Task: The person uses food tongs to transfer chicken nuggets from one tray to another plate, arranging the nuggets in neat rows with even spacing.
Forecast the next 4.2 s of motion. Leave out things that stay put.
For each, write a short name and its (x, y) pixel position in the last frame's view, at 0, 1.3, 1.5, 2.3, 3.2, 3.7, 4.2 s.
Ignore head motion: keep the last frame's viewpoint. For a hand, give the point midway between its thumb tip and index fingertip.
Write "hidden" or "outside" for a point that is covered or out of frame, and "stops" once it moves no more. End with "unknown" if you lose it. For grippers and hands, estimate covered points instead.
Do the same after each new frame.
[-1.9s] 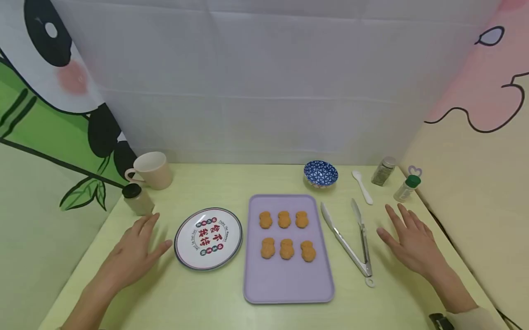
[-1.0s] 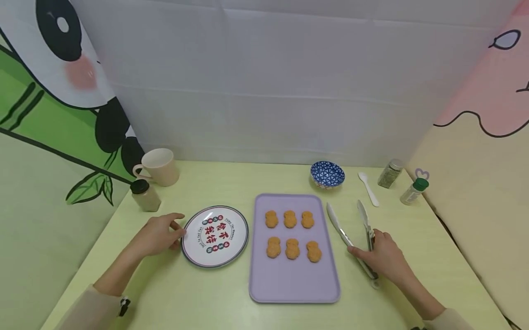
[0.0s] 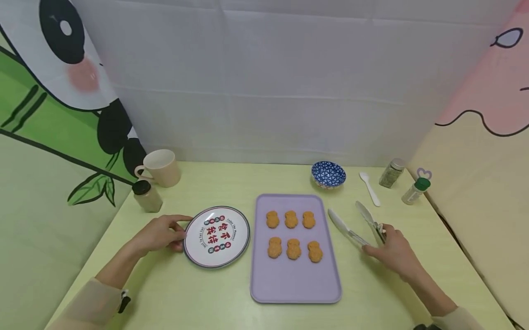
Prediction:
metal food tongs: (364, 235) (311, 215) (308, 214) (292, 209) (231, 219) (231, 222) (289, 206)
chicken nugget: (273, 219) (273, 219) (273, 219) (259, 212) (199, 223) (201, 228) (201, 228)
right hand: (364, 236) (309, 213) (306, 213) (291, 208) (230, 217) (231, 219) (287, 206)

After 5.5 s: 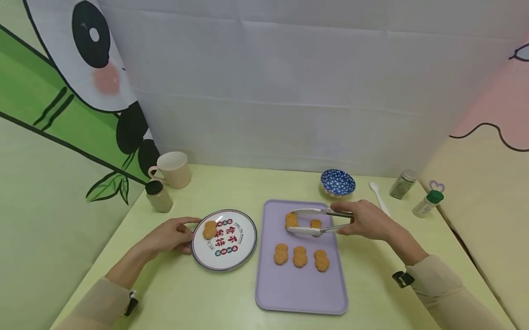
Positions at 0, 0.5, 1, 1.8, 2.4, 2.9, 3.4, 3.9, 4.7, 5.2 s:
metal food tongs: (324, 221) (267, 219) (252, 224) (312, 215) (353, 225) (351, 226) (306, 216) (267, 219) (289, 219) (321, 247)
chicken nugget: (291, 221) (236, 221) (223, 227) stops
chicken nugget: (316, 225) (316, 225) (316, 225) (316, 225) (316, 225) (317, 226) (272, 218) (238, 225) stops
right hand: (325, 218) (270, 216) (253, 221) (312, 213) (354, 223) (352, 224) (307, 214) (267, 217) (289, 218) (322, 244)

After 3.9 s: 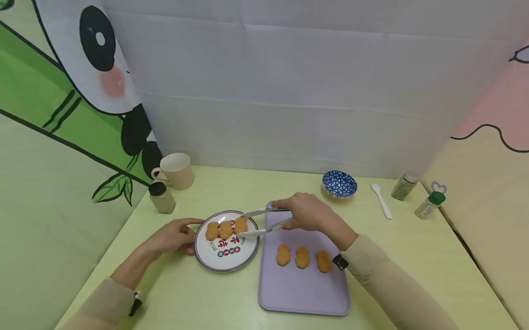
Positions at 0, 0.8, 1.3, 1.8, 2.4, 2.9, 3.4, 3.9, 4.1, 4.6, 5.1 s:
metal food tongs: (269, 220) (291, 220) (323, 248) (320, 251) (269, 239) (243, 242) (247, 240) (318, 241) (337, 250) (338, 254) (312, 240)
chicken nugget: (283, 255) (283, 255) (283, 255) (284, 253) (233, 245) (210, 250) stops
chicken nugget: (303, 258) (303, 258) (303, 258) (303, 258) (303, 258) (303, 258) (303, 258) (303, 258) (303, 258) (302, 255) (275, 242)
right hand: (269, 218) (291, 219) (324, 244) (322, 249) (273, 236) (244, 238) (250, 236) (320, 237) (339, 247) (341, 252) (315, 239)

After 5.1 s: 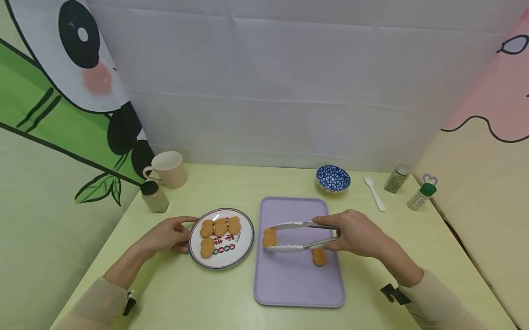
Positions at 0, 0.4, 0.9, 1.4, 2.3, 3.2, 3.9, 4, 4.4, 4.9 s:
metal food tongs: (307, 236) (259, 238) (253, 241) (288, 235) (354, 252) (300, 234) (265, 238) (265, 238) (274, 234) (342, 218)
chicken nugget: (269, 238) (226, 245) (220, 248) stops
chicken nugget: (319, 257) (319, 257) (319, 257) (319, 257) (319, 255) (266, 238) (236, 244) stops
right hand: (309, 235) (262, 235) (255, 238) (291, 232) (358, 250) (303, 232) (267, 233) (267, 234) (279, 230) (343, 221)

